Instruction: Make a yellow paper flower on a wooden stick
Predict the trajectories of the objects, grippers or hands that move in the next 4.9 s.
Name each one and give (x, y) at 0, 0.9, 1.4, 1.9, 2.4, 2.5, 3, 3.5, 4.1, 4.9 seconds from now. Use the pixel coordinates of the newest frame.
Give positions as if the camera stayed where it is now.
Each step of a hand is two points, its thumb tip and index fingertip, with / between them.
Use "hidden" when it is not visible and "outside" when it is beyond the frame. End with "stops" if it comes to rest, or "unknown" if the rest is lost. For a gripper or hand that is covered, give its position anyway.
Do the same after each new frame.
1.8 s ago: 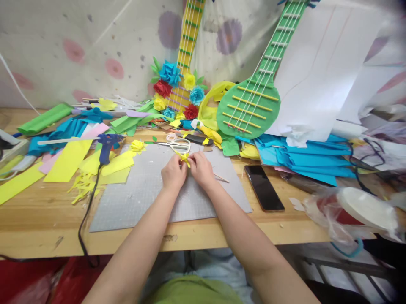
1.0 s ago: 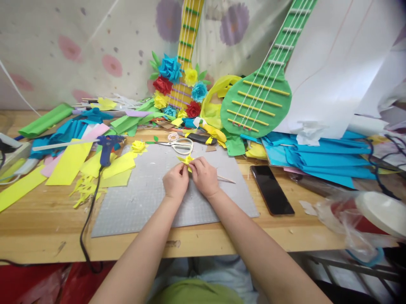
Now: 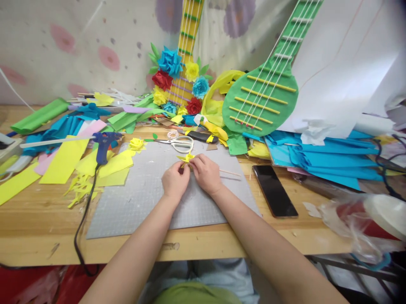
yellow paper flower piece: (187, 159) (186, 170) (190, 170) (191, 169) (189, 166) (189, 166) (184, 164) stops
thin wooden stick: (221, 171) (223, 174) (227, 170) (227, 174) (223, 171) (223, 172) (219, 177) (218, 183) stops
right hand: (191, 164)/(189, 164) (191, 171)/(189, 172) (194, 173)/(192, 174) (194, 171)/(193, 171) (192, 168)/(190, 168) (192, 167)/(190, 167) (189, 165)/(188, 166) stops

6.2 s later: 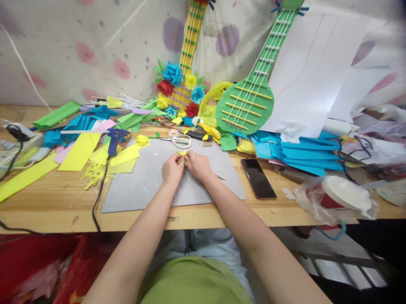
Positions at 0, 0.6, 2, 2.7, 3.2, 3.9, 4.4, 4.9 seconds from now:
left hand: (184, 158)/(183, 158) (183, 158)/(182, 157) (172, 155)/(173, 154) (180, 159)/(174, 149) (182, 159)/(178, 153) (185, 161)/(183, 151) (185, 161)/(185, 154) (183, 160)/(185, 155)
right hand: (186, 157)/(187, 156) (187, 157)/(188, 157) (188, 161)/(189, 160) (192, 160)/(192, 155) stops

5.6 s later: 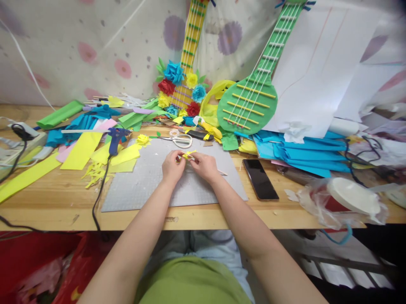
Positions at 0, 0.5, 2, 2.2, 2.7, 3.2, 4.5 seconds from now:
thin wooden stick: (218, 171) (217, 171) (218, 171) (219, 171) (220, 172) (225, 168) (219, 159)
left hand: (182, 159)/(185, 155) (182, 159)/(184, 155) (183, 159)/(187, 157) (183, 160)/(183, 150) (186, 162)/(185, 152) (186, 161)/(180, 144) (186, 160)/(185, 160)
right hand: (190, 160)/(189, 157) (190, 160)/(189, 158) (193, 159)/(191, 158) (192, 161)/(191, 160) (193, 159)/(193, 157) (196, 158)/(198, 159) (190, 161)/(188, 158)

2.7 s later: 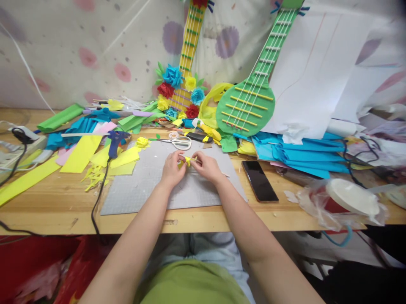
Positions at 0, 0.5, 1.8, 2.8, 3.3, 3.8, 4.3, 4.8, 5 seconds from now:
thin wooden stick: (219, 174) (224, 170) (218, 161) (216, 164) (216, 165) stops
left hand: (186, 164)/(184, 154) (186, 163)/(179, 146) (186, 163)/(184, 162) stops

